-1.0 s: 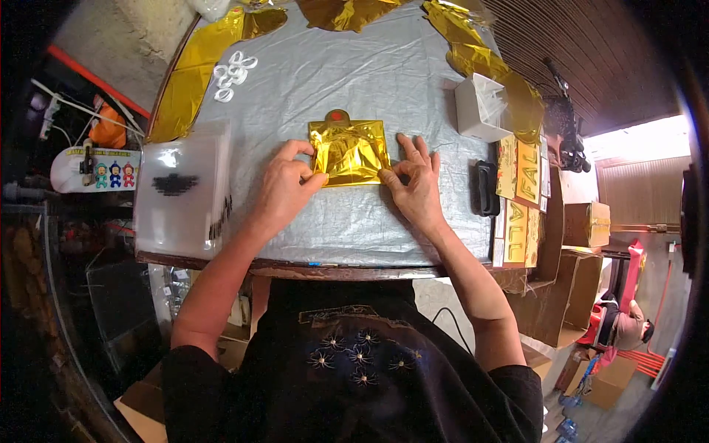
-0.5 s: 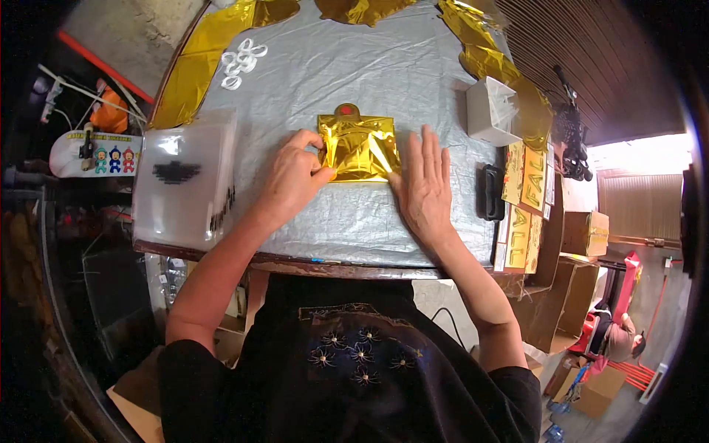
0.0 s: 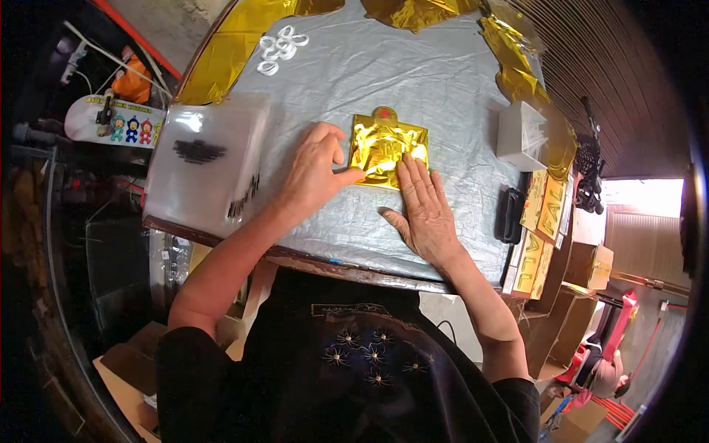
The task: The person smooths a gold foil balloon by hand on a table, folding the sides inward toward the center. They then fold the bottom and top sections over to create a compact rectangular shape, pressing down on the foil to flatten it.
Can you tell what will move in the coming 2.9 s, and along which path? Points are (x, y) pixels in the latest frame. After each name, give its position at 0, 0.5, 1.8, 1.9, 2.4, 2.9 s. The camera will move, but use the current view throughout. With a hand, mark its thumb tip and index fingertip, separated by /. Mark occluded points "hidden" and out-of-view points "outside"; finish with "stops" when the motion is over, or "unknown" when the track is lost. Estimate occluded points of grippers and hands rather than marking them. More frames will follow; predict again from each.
left hand: (355, 175)/(340, 157) (376, 181)/(385, 138) (383, 148)/(372, 123) (382, 146)/(370, 125) (392, 142)/(386, 122) (395, 141)/(390, 121)
right hand: (382, 215)/(402, 162) (383, 213)/(404, 161) (402, 177)/(405, 153) stops

